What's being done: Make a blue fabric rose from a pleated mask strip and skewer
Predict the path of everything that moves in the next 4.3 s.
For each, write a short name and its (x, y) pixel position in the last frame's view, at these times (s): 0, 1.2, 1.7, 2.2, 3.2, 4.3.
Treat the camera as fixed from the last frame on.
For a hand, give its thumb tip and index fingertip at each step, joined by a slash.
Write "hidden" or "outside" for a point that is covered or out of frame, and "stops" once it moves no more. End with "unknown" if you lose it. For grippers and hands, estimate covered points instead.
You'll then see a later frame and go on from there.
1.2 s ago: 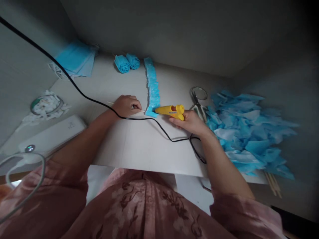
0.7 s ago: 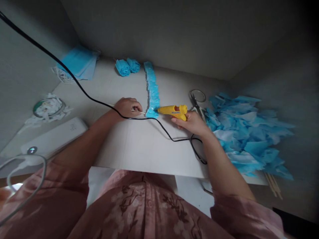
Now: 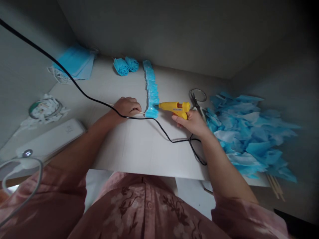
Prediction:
yellow hot glue gun: (178, 108) (178, 109) (175, 111) (171, 112) (171, 112) (182, 105)

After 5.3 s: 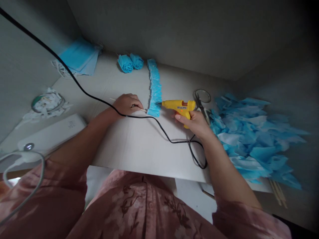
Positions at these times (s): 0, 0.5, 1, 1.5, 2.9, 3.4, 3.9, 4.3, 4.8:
right hand: (173, 116)/(173, 115) (175, 114)/(178, 118) (175, 116)/(179, 120) (173, 117)/(177, 120) (171, 117)/(178, 122) (171, 118)/(174, 120) (175, 118)/(179, 122) (173, 117)/(172, 119) (175, 115)/(174, 117)

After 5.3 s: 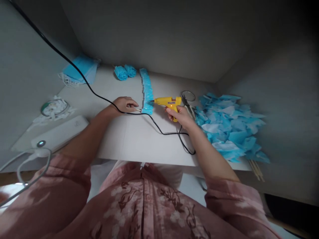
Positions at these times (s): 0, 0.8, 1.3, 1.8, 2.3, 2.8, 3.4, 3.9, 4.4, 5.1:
yellow hot glue gun: (170, 103) (170, 101) (169, 104) (171, 105) (171, 105) (169, 103) (170, 87) (132, 76) (131, 77) (131, 73)
left hand: (137, 110)/(137, 108) (138, 109)/(138, 110) (137, 108)/(136, 111) (137, 107)/(137, 112) (136, 107)/(137, 112) (137, 107)/(137, 111) (138, 101)/(140, 101) (142, 102)/(145, 99) (134, 99)/(140, 101) (138, 99)/(143, 94)
right hand: (165, 109)/(167, 114) (164, 107)/(162, 106) (164, 109)/(162, 112) (164, 111)/(163, 112) (163, 111)/(164, 113) (161, 109)/(165, 112) (164, 95)/(163, 100) (127, 84)/(128, 89) (122, 90)/(126, 87) (149, 85)/(144, 83)

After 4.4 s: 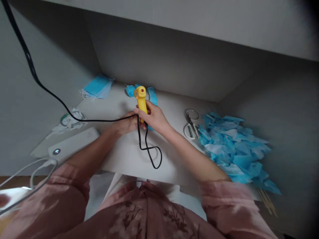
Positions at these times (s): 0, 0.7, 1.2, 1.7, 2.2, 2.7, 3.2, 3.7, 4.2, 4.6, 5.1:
yellow hot glue gun: (141, 98) (141, 95) (140, 93) (142, 94) (144, 96) (146, 96) (149, 99) (150, 101) (152, 108) (152, 106) (147, 101)
long translucent glue stick: hidden hidden hidden (218, 103) (250, 103) (255, 107) (248, 115) (237, 119) (211, 120) (201, 118) (204, 119)
left hand: (142, 117)/(147, 117) (146, 117)/(150, 112) (144, 114)/(149, 107) (144, 114)/(150, 109) (146, 115)/(152, 112) (143, 116)/(155, 112) (146, 119)/(156, 115) (151, 125)/(151, 123) (155, 125)/(149, 127) (154, 124)/(149, 125) (154, 123)/(154, 119)
right hand: (133, 109)/(136, 106) (156, 106)/(152, 102) unknown

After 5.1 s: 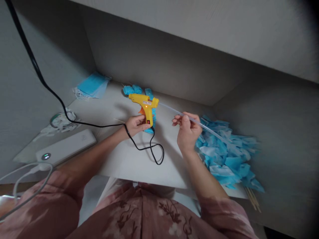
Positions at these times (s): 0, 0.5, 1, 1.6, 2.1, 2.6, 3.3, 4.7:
yellow hot glue gun: (146, 104) (148, 105) (148, 106) (149, 106) (151, 107) (173, 107) (173, 123) (169, 128)
long translucent glue stick: (201, 125) (205, 123) (202, 125) (196, 124) (191, 127) (207, 130) (208, 128) (202, 126)
left hand: (153, 127)/(152, 122) (153, 129)/(150, 125) (154, 128)/(150, 126) (154, 129)/(155, 123) (155, 131)/(154, 126) (152, 128)/(155, 125) (140, 128)/(141, 124) (136, 126)/(137, 128)
right hand: (185, 115)/(184, 115) (187, 113)/(185, 119) (182, 114)/(182, 113) (179, 116)/(185, 111) (169, 118)/(168, 112) (165, 114)/(162, 115) (169, 128)/(167, 126) (168, 131)/(165, 137)

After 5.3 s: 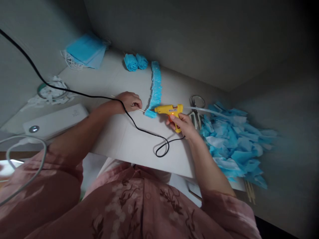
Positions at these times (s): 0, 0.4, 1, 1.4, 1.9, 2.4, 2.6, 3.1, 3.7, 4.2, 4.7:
yellow hot glue gun: (172, 112) (172, 112) (172, 111) (172, 112) (173, 112) (172, 113) (178, 111) (180, 109) (177, 109) (173, 110) (173, 111)
long translucent glue stick: (217, 114) (218, 114) (218, 114) (223, 114) (225, 114) (225, 115) (230, 113) (224, 115) (220, 117) (217, 119) (223, 122)
right hand: (169, 115)/(168, 120) (168, 115)/(168, 122) (167, 116)/(169, 123) (167, 117)/(172, 125) (168, 118)/(174, 125) (168, 119)/(173, 125) (173, 116)/(175, 124) (175, 113)/(175, 122) (174, 113)/(173, 121) (168, 114)/(172, 124) (167, 115)/(173, 124)

